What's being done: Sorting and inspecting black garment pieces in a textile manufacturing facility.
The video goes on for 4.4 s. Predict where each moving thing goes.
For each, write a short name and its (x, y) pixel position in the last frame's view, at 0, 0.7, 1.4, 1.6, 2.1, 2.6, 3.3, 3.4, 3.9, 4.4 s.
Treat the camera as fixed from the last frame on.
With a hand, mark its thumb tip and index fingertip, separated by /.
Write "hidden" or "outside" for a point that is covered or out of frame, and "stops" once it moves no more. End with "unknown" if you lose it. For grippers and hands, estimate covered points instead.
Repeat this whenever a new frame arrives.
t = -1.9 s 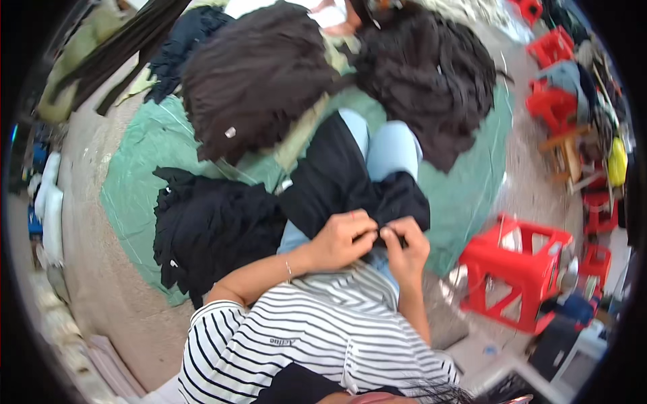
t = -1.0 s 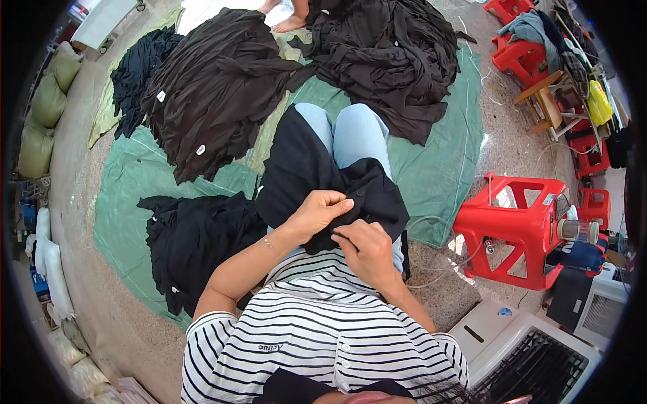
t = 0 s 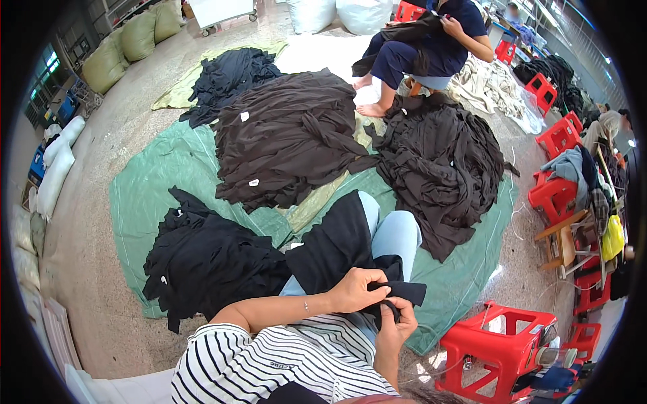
black garment: (339, 250) (341, 250) (356, 259) (355, 259) (354, 255) (342, 252) (347, 224) (244, 107) hidden hidden
left hand: (388, 290)/(382, 291) (376, 292)/(375, 294) (364, 290)/(361, 287) (363, 294)/(361, 291) (367, 295)/(368, 298) (372, 286)/(374, 290) (287, 175)/(305, 163) (202, 66)/(201, 31) (239, 239)/(237, 226) (254, 304)/(242, 273)
right hand: (380, 305)/(385, 302) (375, 304)/(382, 301) (365, 301)/(374, 295) (366, 302)/(375, 296) (376, 302)/(382, 297) (362, 301)/(387, 277) (484, 278)/(505, 252) (447, 265)/(462, 236) (375, 292)/(376, 276) (375, 290)/(376, 278)

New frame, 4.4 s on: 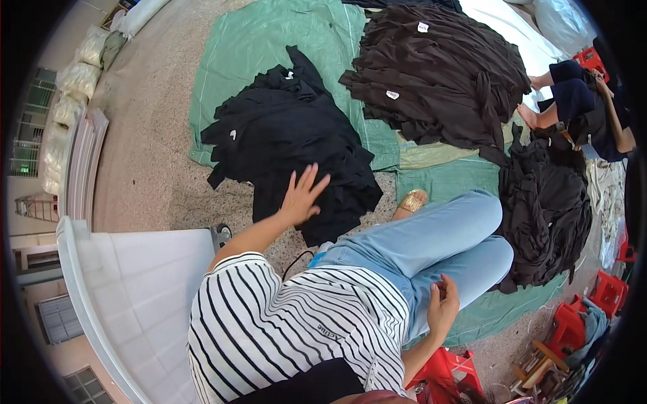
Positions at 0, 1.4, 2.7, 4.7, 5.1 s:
black garment: (288, 141) (302, 142) (483, 252) (491, 379) (469, 307)
left hand: (317, 210)/(329, 177) (340, 154)/(339, 150) (450, 328)/(471, 313) (423, 247)/(434, 190) (480, 241)/(491, 231)
right hand: (436, 288)/(444, 277) (432, 287)/(438, 281) (456, 329)/(463, 329) outside (500, 342)/(510, 340)

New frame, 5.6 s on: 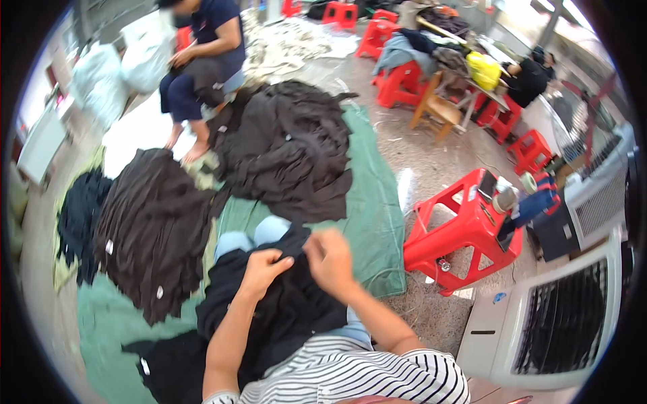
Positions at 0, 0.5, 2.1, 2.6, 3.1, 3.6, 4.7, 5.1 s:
black garment: (278, 303) (282, 305) (279, 277) (277, 276) (285, 267) (286, 272) (282, 274) (280, 272)
left hand: (291, 261)/(282, 268) (285, 253)/(281, 254) (285, 287)/(288, 287) (282, 287)/(287, 293) (299, 275)/(299, 280) (293, 273)/(293, 275) (289, 292)/(286, 292) (298, 301)/(292, 294)
right hand: (308, 246)/(315, 239) (289, 280)/(297, 278) (294, 283)/(293, 282) (289, 295)/(292, 291) (283, 305)/(284, 298) (301, 297)/(304, 292) (299, 300)/(299, 292) (300, 298)/(298, 291)

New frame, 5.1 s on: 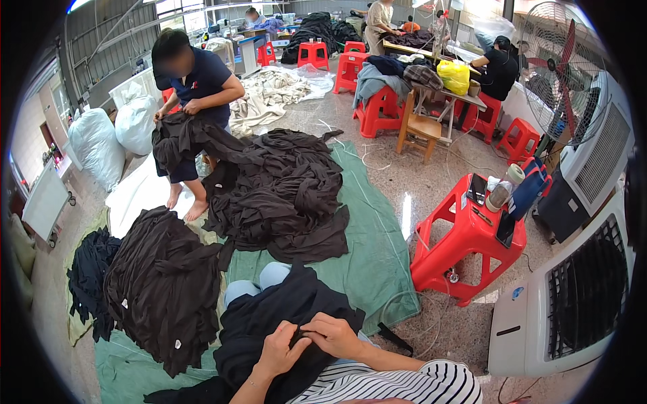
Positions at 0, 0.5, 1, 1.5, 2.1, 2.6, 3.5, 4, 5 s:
black garment: (285, 313) (279, 313) (282, 312) (281, 318) (289, 318) (287, 326) (285, 323) (280, 320) (256, 348)
left hand: (306, 337)/(299, 331) (297, 333)/(295, 330) (300, 331)/(302, 333) (290, 331)/(300, 341) (292, 309)/(293, 313) (277, 307)/(284, 311) (277, 306)/(279, 308) (302, 328)/(302, 330) (313, 333)/(310, 330)
right hand: (307, 334)/(304, 328) (306, 329)/(303, 323) (304, 327)/(303, 328) (307, 348)/(304, 342) (299, 354)/(299, 348) (311, 338)/(311, 331) (311, 337)/(310, 330) (310, 336)/(310, 330) (320, 331)/(315, 328)

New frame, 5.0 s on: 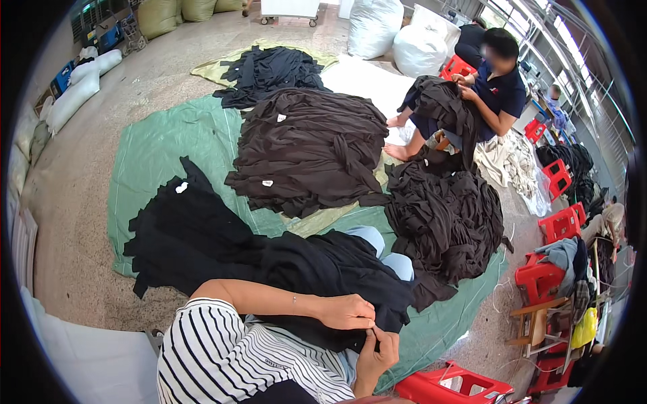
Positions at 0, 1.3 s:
black garment: (329, 278) (342, 282)
left hand: (370, 328)/(369, 323) (376, 312)/(378, 312)
right hand: (370, 332)/(375, 328) (378, 321)/(376, 323)

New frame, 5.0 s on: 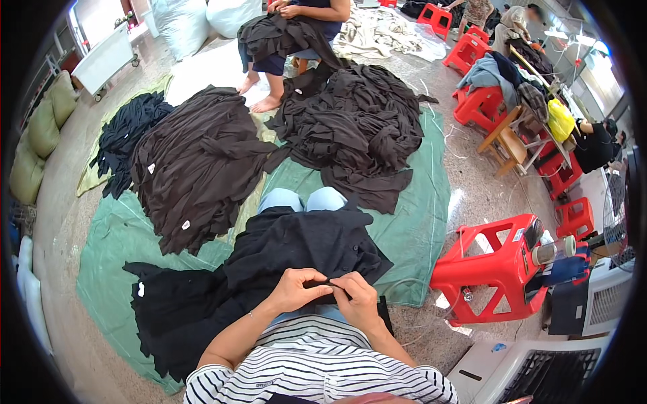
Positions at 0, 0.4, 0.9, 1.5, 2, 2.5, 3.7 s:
left hand: (327, 285)/(327, 282) (325, 289)/(327, 283) (325, 277)/(323, 279) (342, 272)/(341, 276) (342, 279)/(338, 284) (334, 281)/(333, 286) (321, 289)/(320, 287)
right hand: (336, 286)/(336, 281) (336, 286)/(337, 282) (333, 290)/(337, 285) (324, 303)/(327, 299) (321, 303)/(322, 299) (336, 299)/(340, 292) (330, 290)/(332, 285)

